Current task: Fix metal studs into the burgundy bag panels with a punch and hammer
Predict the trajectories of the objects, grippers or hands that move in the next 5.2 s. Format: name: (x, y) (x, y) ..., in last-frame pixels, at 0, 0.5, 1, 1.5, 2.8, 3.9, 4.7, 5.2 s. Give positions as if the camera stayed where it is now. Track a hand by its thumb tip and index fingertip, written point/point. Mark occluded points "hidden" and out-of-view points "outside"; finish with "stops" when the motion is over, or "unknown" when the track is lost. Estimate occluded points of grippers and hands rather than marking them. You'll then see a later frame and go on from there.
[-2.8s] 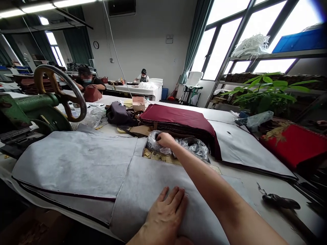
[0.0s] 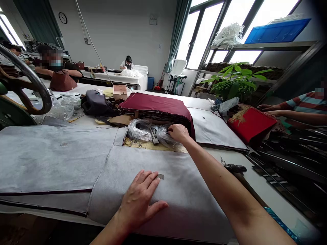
hammer with blue-wrapped handle: (250, 191) (250, 191) (250, 191) (250, 191) (250, 191) (250, 191) (224, 166) (209, 170)
steel punch: (154, 136) (154, 136) (154, 136) (154, 136) (166, 133) (163, 167) stops
small dark metal piece: hidden hidden (172, 130) (159, 175) (160, 176) (160, 176) hidden hidden
left hand: (167, 204)/(161, 181) (167, 204)/(162, 181) (167, 203)/(161, 180) (166, 203)/(160, 179) (168, 205)/(162, 178) (160, 177)/(161, 169) (161, 175)/(159, 176) (161, 176)/(159, 176)
right hand: (170, 132)/(168, 130) (171, 130)/(168, 128) (173, 133)/(170, 132) (165, 173)/(160, 172) (164, 140)/(159, 140) (173, 176)/(168, 166) (220, 178)/(212, 151) unknown

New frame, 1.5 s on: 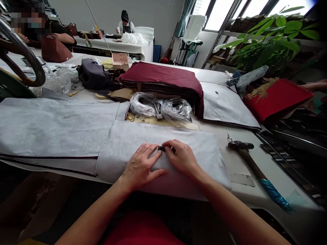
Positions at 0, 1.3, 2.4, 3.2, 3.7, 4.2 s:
hammer with blue-wrapped handle: (256, 170) (256, 170) (256, 170) (239, 138) (218, 142) (202, 145)
steel punch: (158, 111) (172, 106) (166, 140) stops
left hand: (166, 171)/(162, 152) (168, 173)/(165, 150) (162, 149)/(163, 143) (163, 148)/(161, 149) stops
right hand: (167, 146)/(162, 146) (169, 114)/(163, 114) (175, 149)/(171, 140) (232, 150)/(227, 122) unknown

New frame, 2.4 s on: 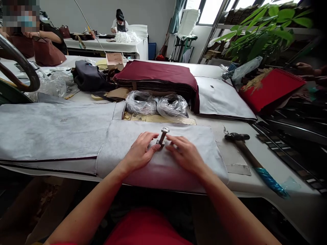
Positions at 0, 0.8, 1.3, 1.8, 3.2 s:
burgundy panel with white backing: (161, 157) (161, 157) (161, 157) (161, 157) outside
hammer with blue-wrapped handle: (253, 161) (231, 129) (211, 134) (196, 138) (283, 159)
steel punch: (163, 136) (162, 134) (163, 134) (162, 134) (155, 109)
small dark metal piece: (159, 144) hidden hidden hidden outside
left hand: (160, 145)/(161, 139) (161, 144)/(159, 145) (161, 145)/(159, 145) (161, 145)/(159, 147) outside
right hand: (172, 144)/(168, 136) (223, 140)/(218, 113) unknown

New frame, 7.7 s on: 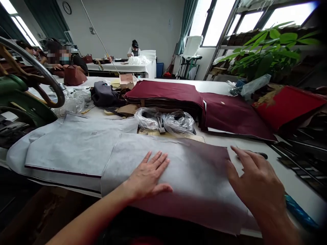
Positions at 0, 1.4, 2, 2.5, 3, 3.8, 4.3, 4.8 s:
burgundy panel with white backing: (174, 178) (167, 175) stops
small silver metal plate: hidden (164, 147) (164, 160) (163, 160) (167, 162) (167, 162) hidden hidden
small dark metal piece: hidden hidden hidden hidden hidden (174, 138) (165, 158) (163, 161)
left hand: (173, 191)/(172, 161) (173, 187)/(167, 164) (169, 181)/(166, 163) (169, 181)/(166, 164) (169, 178)/(167, 164) stops
right hand: (225, 159)/(229, 144) (167, 146)/(165, 146) (169, 162)/(164, 160) (170, 163)/(164, 160) (177, 140)/(171, 136) (174, 139)/(173, 134) (170, 162)/(165, 161) (170, 165)/(164, 163)

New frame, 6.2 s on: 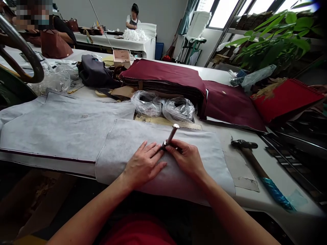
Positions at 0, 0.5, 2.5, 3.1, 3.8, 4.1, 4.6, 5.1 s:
burgundy panel with white backing: (163, 161) (163, 161) (163, 161) (163, 161) (253, 112) (282, 74) (238, 99) (214, 96)
steel punch: (172, 135) (168, 140) (167, 138) hidden hidden hidden (160, 111) (160, 111)
small dark metal piece: (163, 148) (163, 148) (163, 148) (163, 148) (225, 90) (246, 64) (221, 90) (221, 90)
left hand: (165, 164)/(165, 151) (162, 158)/(163, 150) (165, 149)/(163, 150) (172, 124)/(169, 121) (256, 35)/(236, 48) (261, 43)/(244, 44) (137, 145)/(141, 137) (91, 167)/(94, 149)

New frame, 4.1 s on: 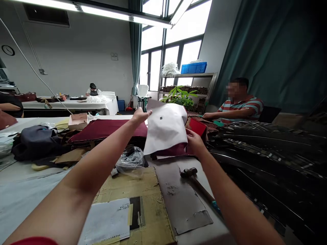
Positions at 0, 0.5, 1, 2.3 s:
burgundy panel with white backing: (166, 128) (165, 139) (144, 145) (144, 145)
burgundy panel with white backing: (26, 197) (26, 197) (26, 197) outside
small dark metal piece: (161, 118) (159, 132) stops
left hand: (154, 112)/(150, 112) (72, 232)/(80, 216) outside (2, 233)/outside
right hand: (180, 133)/(183, 130) (184, 141)/(186, 141) (136, 219)/(133, 210) outside

